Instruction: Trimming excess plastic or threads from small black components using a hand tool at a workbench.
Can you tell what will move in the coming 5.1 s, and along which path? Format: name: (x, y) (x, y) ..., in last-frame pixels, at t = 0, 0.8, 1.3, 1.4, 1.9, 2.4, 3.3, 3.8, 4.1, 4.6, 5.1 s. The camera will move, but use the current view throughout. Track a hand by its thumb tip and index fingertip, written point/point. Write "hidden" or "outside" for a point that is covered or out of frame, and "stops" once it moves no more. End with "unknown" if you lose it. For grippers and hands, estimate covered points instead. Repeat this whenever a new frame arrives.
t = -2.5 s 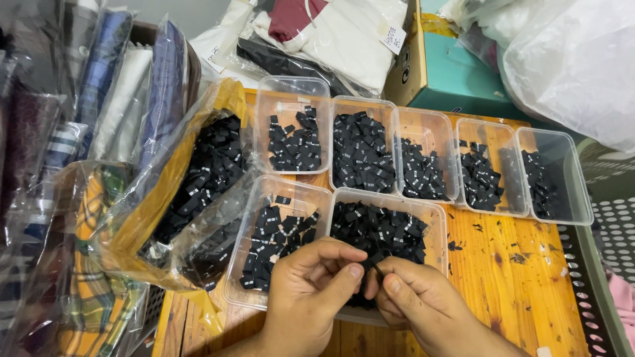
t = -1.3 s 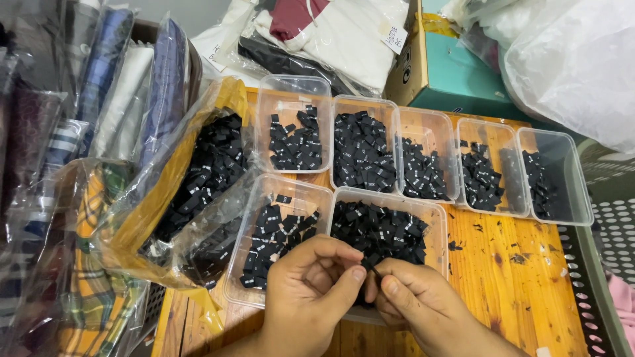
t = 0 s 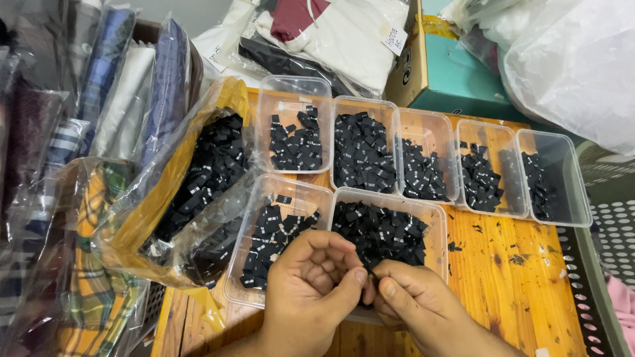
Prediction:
black thread snips: (374, 277) (373, 277) (374, 278) (376, 278) (418, 274) (417, 268) (478, 228) (391, 272) (395, 273) stops
small black size label: (365, 264) (369, 266) (370, 270) (370, 271) (383, 283) (384, 281) (361, 257) (367, 259) stops
left hand: (363, 269)/(353, 254) (367, 273)/(380, 257) (368, 274)/(377, 269) (368, 273)/(377, 268) (379, 283)/(388, 278) (381, 281)/(393, 271) (358, 261)/(357, 251) (362, 268)/(360, 261) (361, 268)/(351, 247) (360, 264)/(347, 237) (363, 265)/(346, 239)
right hand: (384, 282)/(370, 303) (383, 284)/(373, 305) (383, 285)/(373, 305) (391, 284)/(372, 304) (389, 284)/(373, 261) (385, 279)/(388, 277) (457, 234)/(450, 233) (403, 287)/(382, 264) (401, 289)/(397, 269) (395, 289)/(395, 274) (394, 288)/(394, 275)

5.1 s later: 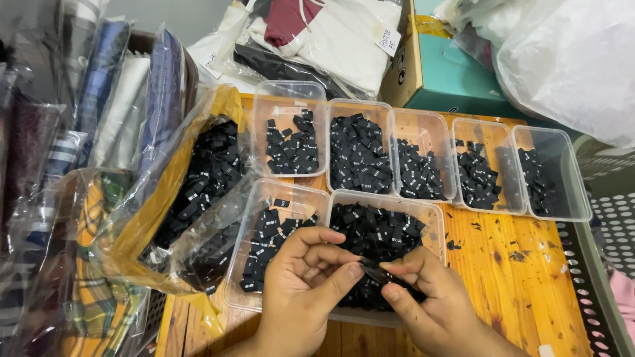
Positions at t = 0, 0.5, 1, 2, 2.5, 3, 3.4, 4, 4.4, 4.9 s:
black thread snips: (389, 278) (389, 278) (388, 279) (390, 281) (417, 250) (427, 256) (418, 266) (479, 194) (467, 187) (424, 237)
small black size label: (362, 262) (362, 262) (362, 263) (364, 265) (360, 251) (367, 254) (383, 263) (454, 183) hidden hidden
left hand: (358, 267)/(341, 241) (359, 268)/(342, 242) (360, 269)/(342, 239) (365, 275)/(348, 237) (354, 260)/(345, 244) (347, 260)/(355, 242) (364, 282)/(374, 246) (354, 265)/(362, 260) (354, 265)/(365, 261) (345, 256)/(353, 250)
right hand: (391, 289)/(391, 276) (389, 288)/(388, 275) (390, 289)/(391, 280) (390, 290)/(393, 280) (425, 267)/(423, 256) (413, 268)/(415, 230) (389, 267)/(391, 259) (455, 188)/(455, 187) (455, 192)/(463, 158) (425, 246)/(414, 204)

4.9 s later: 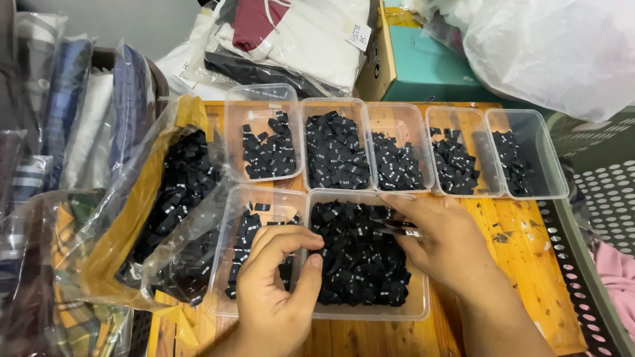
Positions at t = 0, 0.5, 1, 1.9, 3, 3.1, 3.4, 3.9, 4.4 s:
black thread snips: (400, 227) (415, 231) (419, 233) (404, 275) (403, 265) (402, 264) (404, 266) (411, 264) (379, 269)
small black size label: hidden hidden hidden (368, 252) (359, 270) (360, 270) (362, 272) (341, 267) (341, 260)
left hand: (313, 254)/(320, 248) (321, 285)/(330, 281) (339, 279)/(341, 280) (356, 290)/(365, 257) (356, 282)/(357, 262) (358, 283)/(359, 263) (362, 287)/(358, 267) (341, 272)/(324, 282) (331, 263)/(339, 257)
right hand: (402, 236)/(387, 196) (407, 221)/(397, 199) (397, 219)/(398, 199) (369, 264)/(373, 260) (370, 278)/(370, 275) (367, 276)/(372, 275) (369, 277)/(371, 276) (396, 277)/(369, 250) (369, 278)/(366, 253)

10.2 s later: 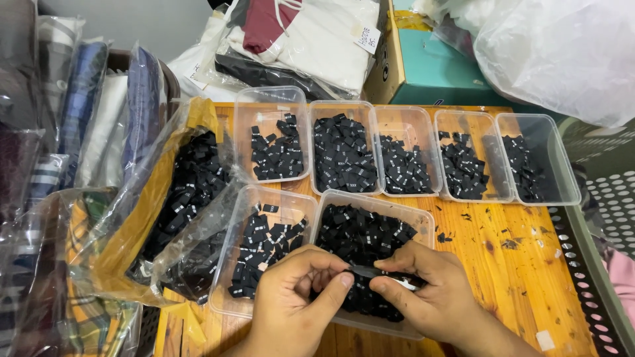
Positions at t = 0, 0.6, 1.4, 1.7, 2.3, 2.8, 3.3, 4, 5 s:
small black size label: (352, 270) (351, 270) (352, 277) (350, 283) (350, 271) (348, 269) (342, 261) (333, 262) (335, 268)
left hand: (349, 277)/(349, 272) (343, 273)/(350, 267) (345, 276)/(352, 271) (340, 281)/(353, 271) (343, 271)/(349, 265) (340, 269)/(347, 268) (340, 267)/(341, 251) (329, 263)/(339, 259) (332, 271)/(334, 273)
right hand: (376, 284)/(383, 270) (384, 277)/(388, 262) (384, 279)/(387, 262) (382, 280)/(385, 263) (380, 284)/(385, 266) (381, 283)/(383, 265) (379, 281)/(382, 262) (377, 277)/(377, 259) (376, 286)/(370, 269)

